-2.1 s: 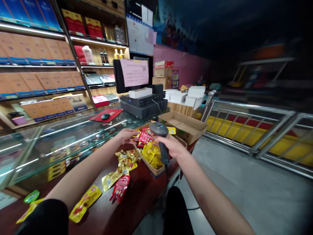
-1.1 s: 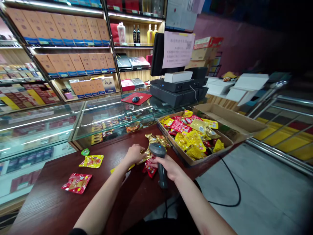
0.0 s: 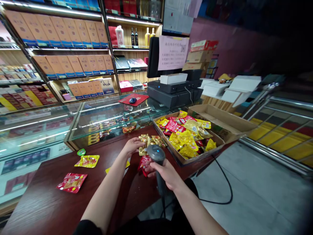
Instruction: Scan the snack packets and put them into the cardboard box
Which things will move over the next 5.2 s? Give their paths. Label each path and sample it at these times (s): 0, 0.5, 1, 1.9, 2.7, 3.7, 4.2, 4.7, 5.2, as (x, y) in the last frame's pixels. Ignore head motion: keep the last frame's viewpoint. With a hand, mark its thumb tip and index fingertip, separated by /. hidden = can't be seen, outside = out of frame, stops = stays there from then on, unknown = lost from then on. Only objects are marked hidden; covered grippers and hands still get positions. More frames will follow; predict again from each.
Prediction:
handheld barcode scanner: (157, 161) (156, 163) (156, 163) (197, 122) (218, 121) (162, 165) (163, 162) (154, 165) (152, 166)
red snack packet: (144, 164) (144, 164) (144, 164) (144, 164) (144, 164) (146, 164) (140, 150) (141, 136) (141, 136)
gold foil snack packet: (143, 140) (144, 137) (144, 139) (178, 121) hidden hidden hidden hidden hidden
left hand: (146, 144)/(142, 141) (146, 138)/(143, 135) (146, 137)/(143, 135) (183, 119)/(177, 118) (191, 118)/(184, 116) (146, 165)/(146, 159) (140, 152)/(139, 149) (143, 139)/(140, 136) (143, 140)/(141, 137)
right hand: (150, 162)/(149, 162) (147, 165)/(148, 168) (147, 165)/(148, 170) (189, 125)/(186, 120) (208, 124)/(207, 122) (156, 166)/(154, 163) (156, 164)/(155, 163) (146, 166)/(148, 174) (145, 168)/(147, 177)

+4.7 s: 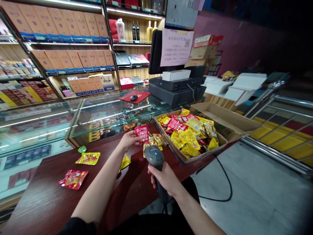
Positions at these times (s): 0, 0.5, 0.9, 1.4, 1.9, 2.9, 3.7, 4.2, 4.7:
handheld barcode scanner: (156, 164) (154, 165) (162, 144) (184, 134) (234, 120) (167, 138) (163, 149) (160, 147) (153, 162)
red snack packet: (142, 134) (141, 134) (142, 135) (156, 131) (195, 116) hidden hidden hidden hidden
gold foil snack packet: (147, 150) (147, 150) (147, 150) (147, 150) (147, 150) (147, 150) (148, 151) (146, 151) (142, 142)
left hand: (144, 137)/(141, 134) (144, 139)/(142, 135) (142, 140)/(142, 136) (159, 133)/(158, 130) (203, 117)/(200, 116) (141, 132)/(140, 131) (145, 146)/(144, 144) (145, 147)/(144, 143) (141, 140)/(140, 136)
right hand: (147, 165)/(150, 173) (146, 167)/(148, 175) (159, 148)/(155, 143) (181, 135)/(173, 129) (230, 121)/(222, 115) (164, 139)/(159, 135) (159, 151)/(156, 147) (156, 151)/(153, 146) (146, 164)/(147, 168)

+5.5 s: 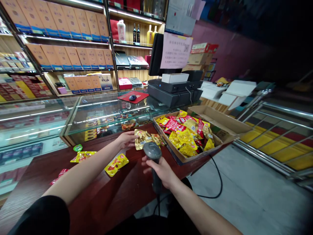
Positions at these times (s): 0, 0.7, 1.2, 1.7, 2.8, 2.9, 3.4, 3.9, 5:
handheld barcode scanner: (154, 159) (188, 131) (210, 114) (174, 121) (151, 135) (150, 137) (157, 145) (158, 157) (159, 139)
gold foil snack packet: (140, 139) (165, 124) (190, 116) hidden hidden hidden hidden hidden hidden
gold foil snack packet: hidden (147, 138) (147, 138) (147, 138) (141, 141) (140, 143) (142, 149) (141, 136) (146, 140)
left hand: (140, 137)/(139, 134) (165, 121)/(161, 119) (187, 114)/(182, 112) (153, 120)/(150, 118) (144, 138)/(140, 139) (143, 140)/(138, 139) (142, 145)/(143, 143) (141, 133)/(141, 131) (147, 134)/(146, 134)

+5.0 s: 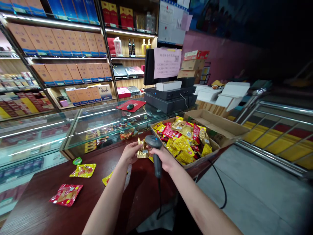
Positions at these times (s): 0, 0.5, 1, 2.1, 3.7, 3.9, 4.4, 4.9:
handheld barcode scanner: (155, 148) (184, 122) hidden (136, 131) hidden (147, 166) (143, 174) (144, 170)
gold foil snack packet: (142, 149) (166, 125) (182, 124) hidden hidden hidden hidden hidden
gold and orange snack packet: (126, 135) (126, 135) (126, 135) (127, 133) (133, 156) (133, 153) (137, 148) (140, 145)
left hand: (143, 144)/(143, 143) (168, 120)/(165, 121) (176, 120)/(173, 120) (124, 136)/(123, 136) (137, 155)/(134, 153) (137, 152)/(134, 150) (139, 148)/(137, 146) (140, 143)/(139, 141)
right hand: (150, 153)/(149, 147) (177, 124)/(175, 121) unknown

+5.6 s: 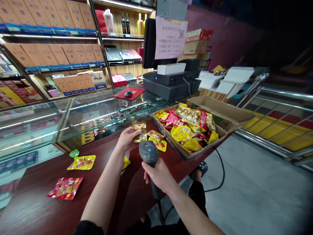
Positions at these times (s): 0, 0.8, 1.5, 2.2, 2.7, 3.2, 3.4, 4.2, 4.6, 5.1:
handheld barcode scanner: (150, 159) (165, 126) (210, 108) (136, 153) (153, 139) (162, 140) (161, 142) (156, 149) (155, 149) (160, 135)
gold and orange snack packet: (140, 133) (151, 127) hidden hidden hidden hidden hidden hidden hidden hidden
long yellow snack packet: (125, 163) hidden hidden (118, 166) (138, 148) (150, 141) (145, 134) stops
left hand: (141, 131)/(140, 130) (156, 125)/(152, 130) (180, 106)/(177, 110) (124, 170)/(121, 159) (142, 149)/(142, 146) (152, 141)/(153, 138) (148, 134)/(147, 132) (147, 134)/(146, 131) (147, 135)/(147, 132) (151, 134)/(149, 131)
right hand: (141, 163)/(145, 169) (160, 129)/(157, 126) (202, 112)/(200, 110) (131, 156)/(129, 155) (148, 142)/(147, 138) (157, 143)/(155, 140) (154, 145)/(153, 142) (148, 153)/(149, 156) (147, 153)/(149, 157) (154, 139)/(152, 133)

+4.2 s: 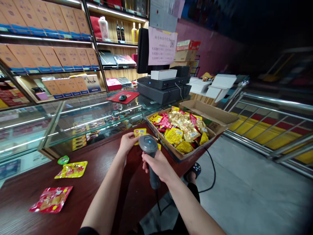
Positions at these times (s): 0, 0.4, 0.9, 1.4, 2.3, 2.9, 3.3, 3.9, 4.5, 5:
handheld barcode scanner: (150, 151) (149, 152) (153, 138) (189, 106) (161, 130) (145, 154) (150, 145) (152, 141) (153, 141) (143, 159)
long yellow snack packet: (140, 135) (140, 135) (141, 135) (166, 108) (161, 121) stops
small gold and orange snack packet: (149, 138) (149, 138) (149, 138) (149, 138) (148, 139) (134, 153) (138, 149) (141, 138) (140, 140) (138, 134)
left hand: (141, 137)/(140, 134) (141, 138)/(141, 134) (144, 136)/(143, 134) (174, 109)/(168, 108) (149, 134)/(149, 132) (138, 159)/(137, 150) (140, 155)/(135, 148) (142, 142)/(138, 140) (143, 144)/(142, 139) (140, 142)/(139, 137)
right hand: (142, 156)/(143, 158) (141, 156)/(142, 160) (148, 141)/(146, 136) (181, 109)/(183, 109) (155, 134)/(153, 130) (141, 158)/(139, 155) (145, 147)/(145, 145) (147, 144)/(144, 141) (147, 143)/(145, 141) (135, 166)/(135, 166)

